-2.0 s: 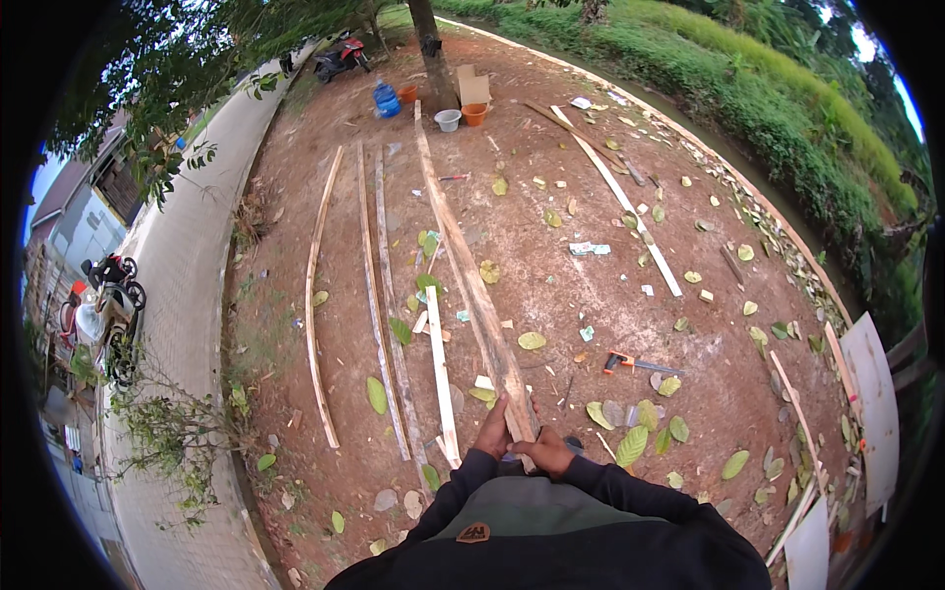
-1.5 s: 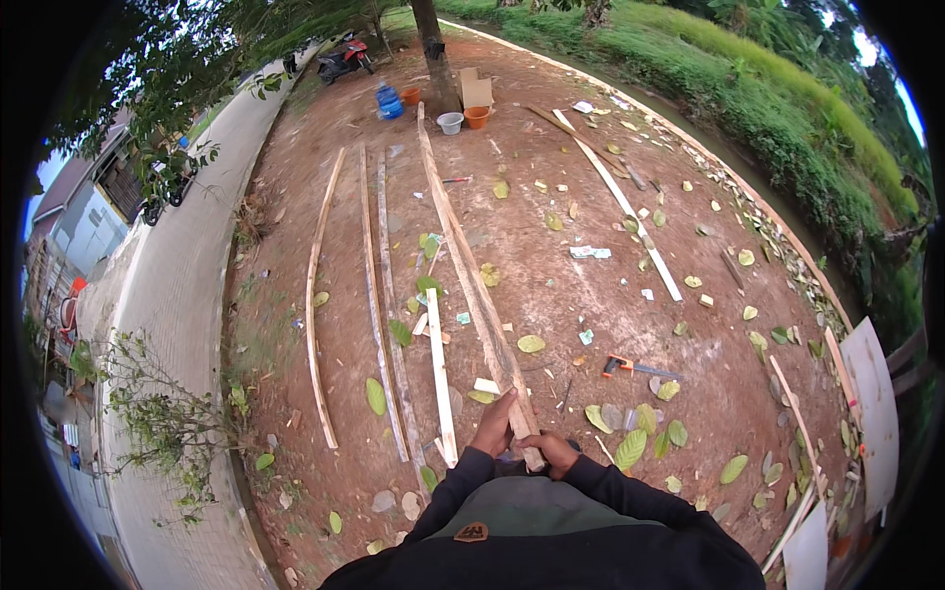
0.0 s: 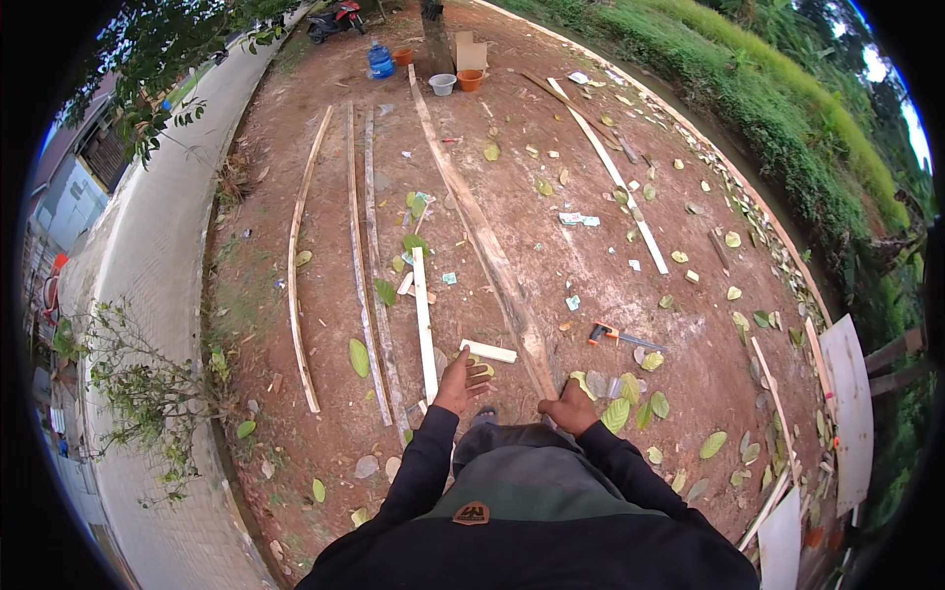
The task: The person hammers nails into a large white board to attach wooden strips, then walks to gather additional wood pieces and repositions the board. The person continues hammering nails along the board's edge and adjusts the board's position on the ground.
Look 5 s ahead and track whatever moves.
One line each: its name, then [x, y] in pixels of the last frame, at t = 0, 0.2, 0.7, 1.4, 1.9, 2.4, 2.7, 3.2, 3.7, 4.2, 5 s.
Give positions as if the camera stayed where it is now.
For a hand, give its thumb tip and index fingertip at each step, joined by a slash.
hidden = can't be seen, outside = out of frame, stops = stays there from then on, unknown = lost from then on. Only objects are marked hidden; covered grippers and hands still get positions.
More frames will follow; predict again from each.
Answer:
long rough wooden beam: [475, 224] [472, 229] [456, 243] [484, 286] [537, 360] [629, 404] [664, 405] [676, 456] [733, 512] [745, 504] [784, 545]
left hand: [466, 349]/[476, 362] [445, 369]/[456, 379] [458, 420]/[458, 425] [500, 427]/[495, 429] [528, 465]/[530, 442] [587, 414]/[614, 397] [611, 401]/[626, 393] [669, 476]/[684, 465] [727, 520]/[739, 509] [739, 515]/[749, 505] [779, 555]/[787, 545]
right hand: [541, 407]/[559, 398] [542, 419]/[570, 405] [521, 456]/[545, 442] [565, 530]/[587, 518] outside/[637, 573] [673, 572]/[693, 557] [690, 551]/[720, 528] [589, 582]/[570, 587] outside outside outside

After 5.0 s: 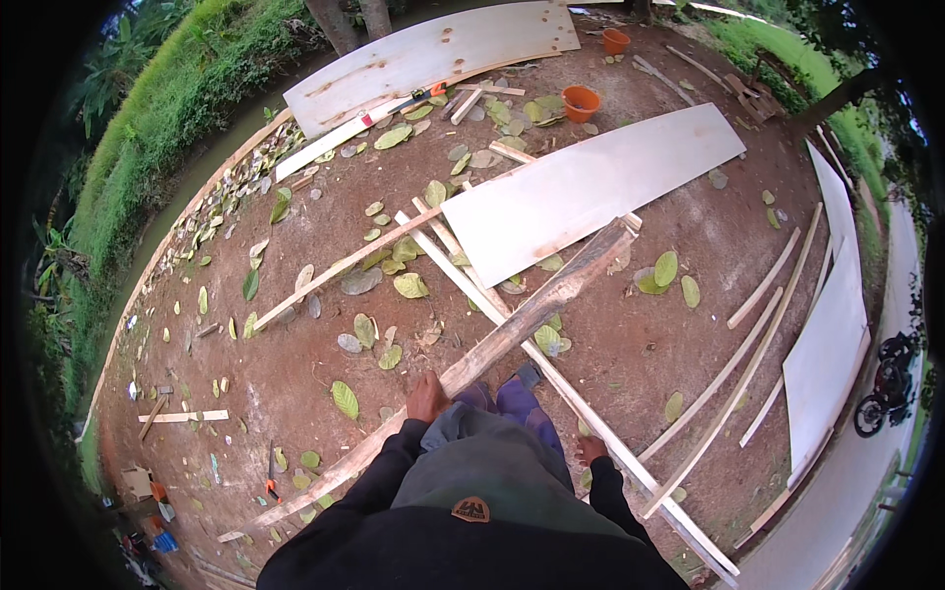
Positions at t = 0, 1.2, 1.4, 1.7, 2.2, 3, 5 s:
long rough wooden beam: [418, 409] [417, 372] [414, 371] [414, 359] [385, 341] [487, 277] [699, 228]
left hand: [447, 399]/[432, 383] [444, 352]/[428, 335] [439, 346]/[424, 331] [436, 342]/[417, 326] [411, 328]/[396, 307] [586, 251]/[566, 231] [749, 177]/[744, 170]
right hand: [573, 442]/[574, 439] [606, 386]/[604, 385] [594, 392]/[592, 396] [574, 415]/[574, 405] [546, 517]/[548, 519] [701, 321]/[696, 325] [807, 141]/[806, 141]

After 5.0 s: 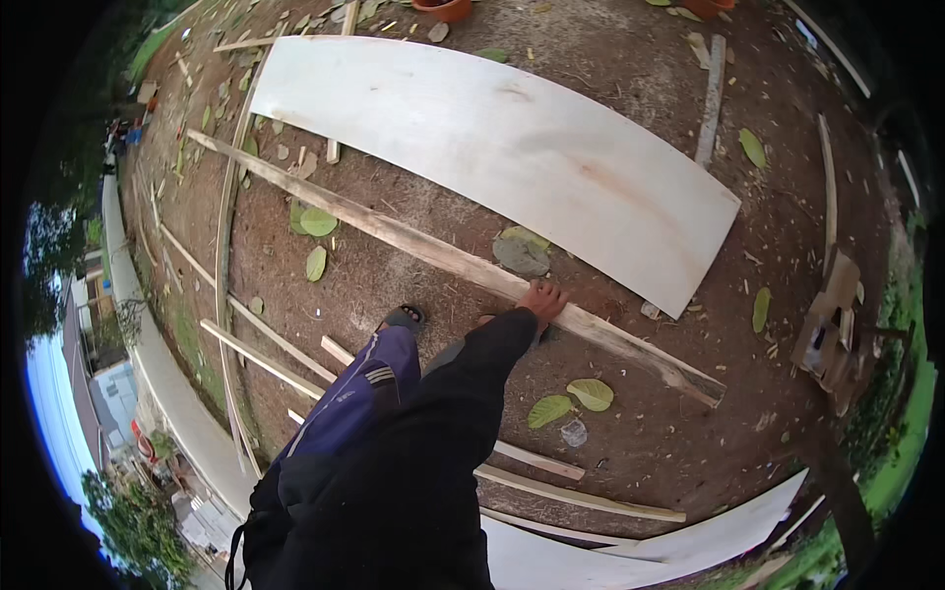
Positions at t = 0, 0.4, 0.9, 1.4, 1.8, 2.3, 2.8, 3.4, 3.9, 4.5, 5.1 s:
long rough wooden beam: [421, 246] [422, 221] [371, 208] stops
left hand: [545, 314]/[555, 298] [559, 305]/[568, 282] [406, 416]/[395, 406] [501, 443]/[488, 425] [582, 462]/[579, 450] [750, 371]/[729, 387] [874, 231]/[857, 240] [813, 203]/[791, 208] outside outside outside
right hand: [726, 490]/[731, 488] [823, 431]/[828, 428] [721, 501]/[726, 494] [623, 522]/[618, 517] [692, 496]/[683, 491] [771, 488]/[764, 484] [849, 347]/[838, 347] [865, 107]/[857, 122] [777, 26]/[782, 38] outside outside

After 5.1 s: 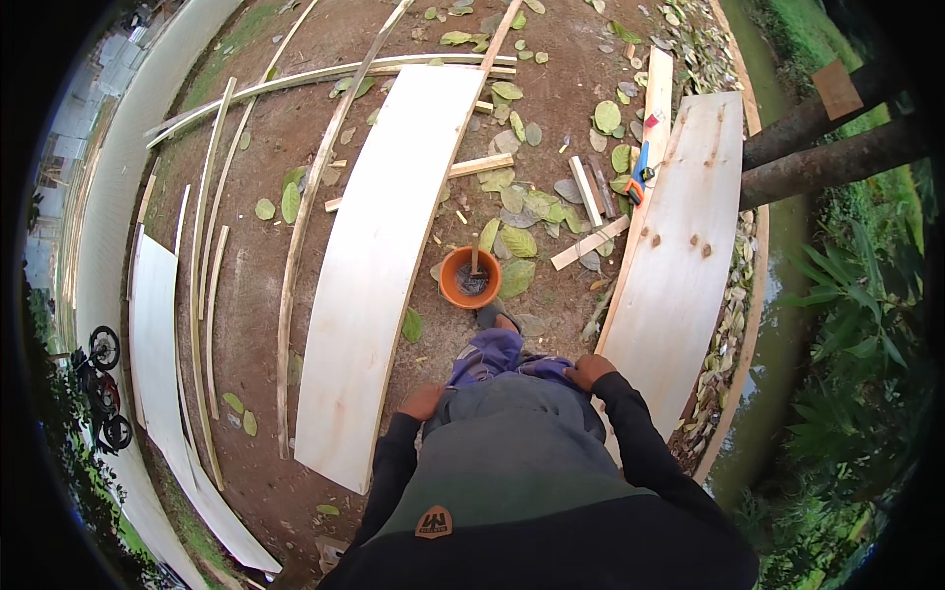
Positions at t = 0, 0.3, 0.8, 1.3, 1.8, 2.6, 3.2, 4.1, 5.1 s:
orange bucket with nails and a hammer: [470, 277] [470, 277] [470, 277] [470, 277] [470, 277] [474, 278] [380, 338] [242, 356] [231, 352]
short flat wood block: [483, 106] [483, 106] [483, 106] [487, 110] [501, 103] [556, 73] [371, 150] [194, 295] [217, 359]
left hand: [447, 396]/[448, 393] [460, 340]/[455, 355] [542, 318]/[543, 335] [611, 307]/[621, 326] [538, 273]/[546, 280] [464, 292]/[467, 293] [405, 359]/[415, 361] [258, 341]/[261, 340] [264, 306]/[269, 298]
right hand: [563, 375]/[580, 377] [578, 293]/[593, 302] [544, 160]/[553, 159] [494, 118]/[498, 109] [510, 105]/[508, 97] [570, 65]/[574, 58] [342, 269]/[348, 258] [194, 279]/[196, 273] [210, 349]/[208, 346]

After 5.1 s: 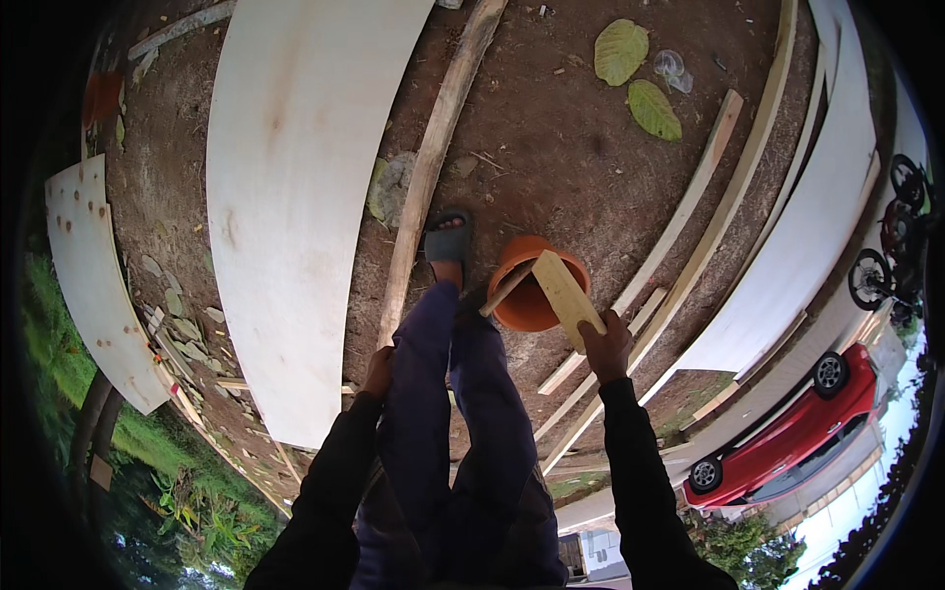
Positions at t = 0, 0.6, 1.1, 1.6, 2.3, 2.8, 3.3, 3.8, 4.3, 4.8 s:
long rough wooden beam: [405, 251] [405, 251] [405, 251] [405, 251] [440, 177] [430, 210] [397, 329] [402, 316] [381, 312] [353, 300]
large white plywood board: [285, 206] [285, 206] [285, 206] [285, 206] [285, 206] [293, 166] [279, 277] [257, 287] [257, 294] [252, 306]
orange bucket with nails and a hammer: [534, 283] [536, 283] [598, 260] [648, 201] [646, 179] stops
short flat wood block: [569, 299] [541, 164] [541, 164] [541, 164] [541, 164] [541, 164] hidden hidden hidden hidden
left hand: [403, 352]/[401, 352] [418, 357]/[414, 351] [319, 453]/[324, 453] [375, 463]/[387, 472] [314, 308]/[338, 309] [353, 244]/[362, 232] [336, 237]/[337, 223] [285, 279]/[286, 261] [278, 282]/[278, 266] [269, 287]/[270, 269]
right hand: [585, 321]/[596, 321] [576, 272]/[576, 238] [638, 262]/[638, 261] [646, 210]/[647, 203] [473, 92]/[474, 79] [466, 106]/[460, 82] [458, 134]/[430, 122] [453, 128]/[435, 121] [434, 121]/[395, 119] [384, 125]/[359, 115]

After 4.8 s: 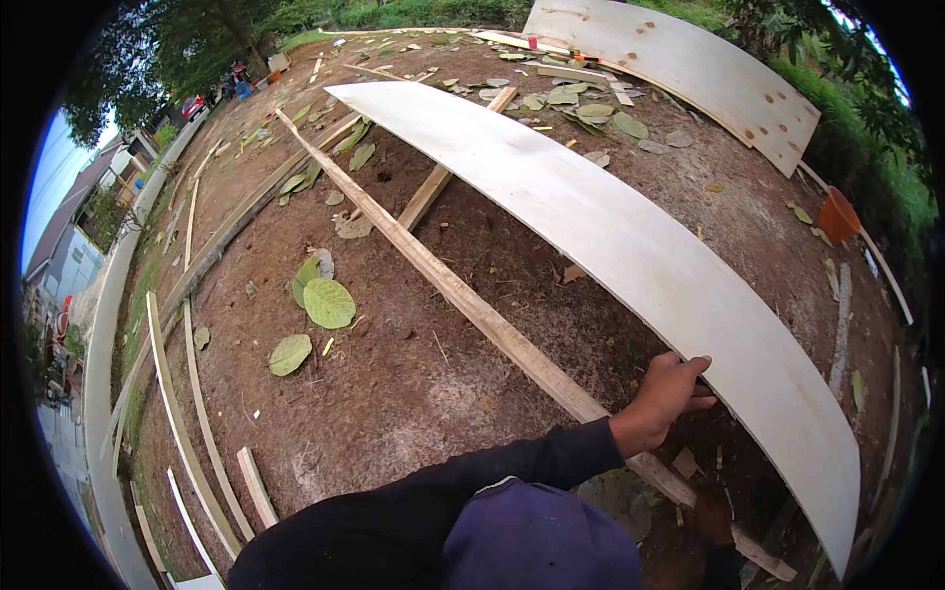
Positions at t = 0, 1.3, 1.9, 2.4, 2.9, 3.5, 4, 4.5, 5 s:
long rough wooden beam: [495, 327] [502, 341] [479, 367] [619, 412] [598, 452] [586, 443] [588, 439] [582, 429] [588, 445]
large white plywood board: [628, 243] [637, 271] [630, 279] [744, 368] [733, 390] [715, 395] [714, 394] [723, 402] [730, 404]
left hand: [706, 356]/[708, 362] [678, 380]/[675, 385] [664, 392]/[661, 396] [670, 353]/[666, 358] [623, 373]/[621, 381] [589, 381]/[592, 388] [583, 376]/[585, 383] [593, 369]/[592, 374] [596, 355]/[594, 360]
right hand: [680, 511]/[700, 489] [644, 501]/[662, 478] [613, 536]/[650, 527] [663, 473]/[694, 447] [621, 497]/[652, 483] [605, 485]/[633, 479] [612, 486]/[635, 478] [616, 481]/[641, 463] [616, 505]/[639, 497]

